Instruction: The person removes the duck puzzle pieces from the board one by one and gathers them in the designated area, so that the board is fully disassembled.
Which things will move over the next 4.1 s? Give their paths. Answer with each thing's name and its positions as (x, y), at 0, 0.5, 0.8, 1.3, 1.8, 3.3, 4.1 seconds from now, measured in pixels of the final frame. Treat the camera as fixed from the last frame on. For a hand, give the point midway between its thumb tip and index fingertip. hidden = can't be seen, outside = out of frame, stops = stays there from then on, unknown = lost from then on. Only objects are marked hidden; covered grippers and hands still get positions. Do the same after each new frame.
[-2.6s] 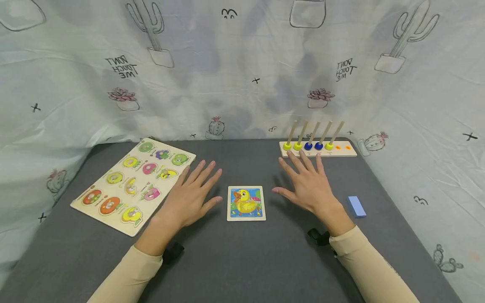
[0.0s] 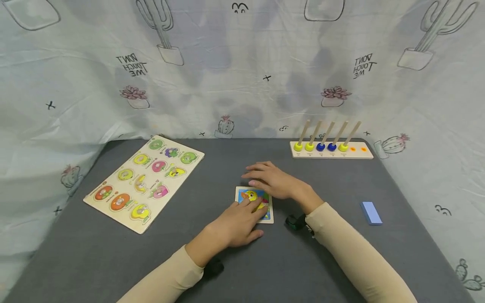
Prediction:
blue and orange duck-beak puzzle piece: (243, 194) (243, 194) (243, 195) (243, 195) (243, 194) (245, 190) (255, 177)
right hand: (244, 182) (242, 188) (242, 190) (242, 192) (245, 196) (241, 189) (249, 173)

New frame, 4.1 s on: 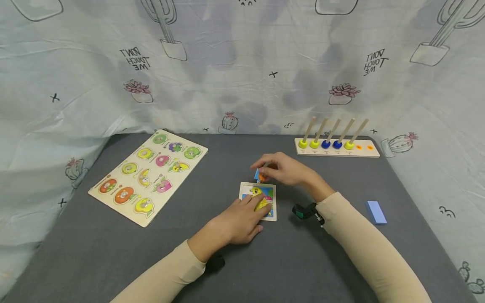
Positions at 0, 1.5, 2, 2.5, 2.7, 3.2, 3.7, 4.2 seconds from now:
blue and orange duck-beak puzzle piece: (259, 176) (296, 181) (297, 182) (295, 181) (296, 182) (295, 183) stops
right hand: (253, 171) (294, 176) (294, 179) (291, 177) (292, 177) (291, 176) (280, 175) (271, 173)

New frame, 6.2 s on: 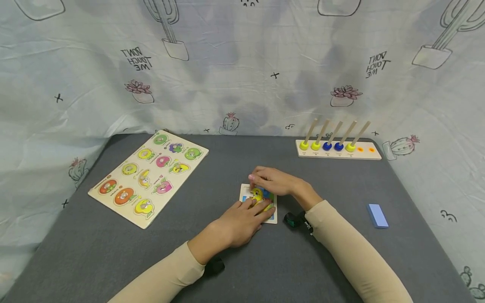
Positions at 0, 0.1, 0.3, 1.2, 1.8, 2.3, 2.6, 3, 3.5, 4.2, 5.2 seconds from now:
yellow duck-head puzzle piece: (258, 193) (259, 193) (258, 193) (258, 193) (260, 186) (265, 187) (275, 185) (285, 185) (300, 185) (312, 187) (314, 186)
right hand: (249, 186) (249, 186) (249, 187) (249, 190) (254, 183) (260, 183) (271, 181) (280, 181) (296, 181) (309, 183) (309, 182)

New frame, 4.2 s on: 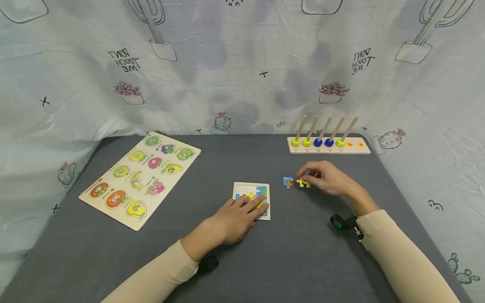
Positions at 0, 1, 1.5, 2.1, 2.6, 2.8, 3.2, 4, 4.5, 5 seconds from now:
right hand: (300, 179) (300, 178) (301, 179) (299, 176) (284, 176) (278, 177) (264, 180) (252, 188) (253, 184) (254, 183)

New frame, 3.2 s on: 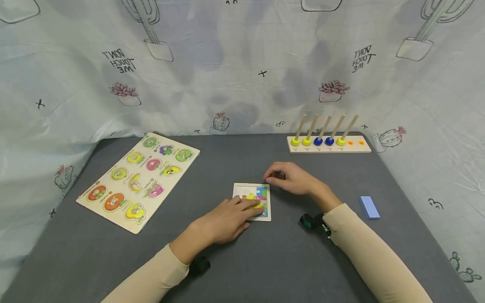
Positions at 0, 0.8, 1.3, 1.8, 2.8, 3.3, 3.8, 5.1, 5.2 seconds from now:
blue and green corner puzzle piece: (261, 191) (262, 192) (262, 191) (262, 190) (267, 187) (277, 184) (291, 182) (320, 183) (321, 183)
right hand: (264, 181) (252, 190) (253, 186) (254, 184) (264, 185) (274, 182) (287, 179) (316, 179) (317, 180)

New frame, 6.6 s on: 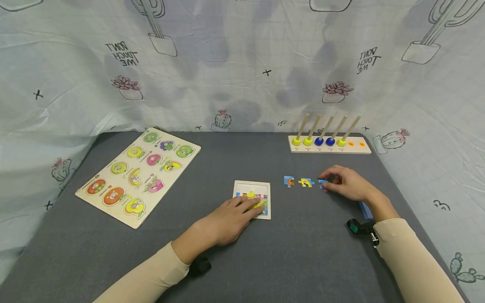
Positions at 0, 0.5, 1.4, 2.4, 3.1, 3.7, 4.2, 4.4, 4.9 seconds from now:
left hand: (254, 216) (256, 218) (257, 223) stops
right hand: (321, 184) (321, 181) (290, 176) (260, 178) (238, 186) (234, 189) (235, 189) (234, 190) (234, 195)

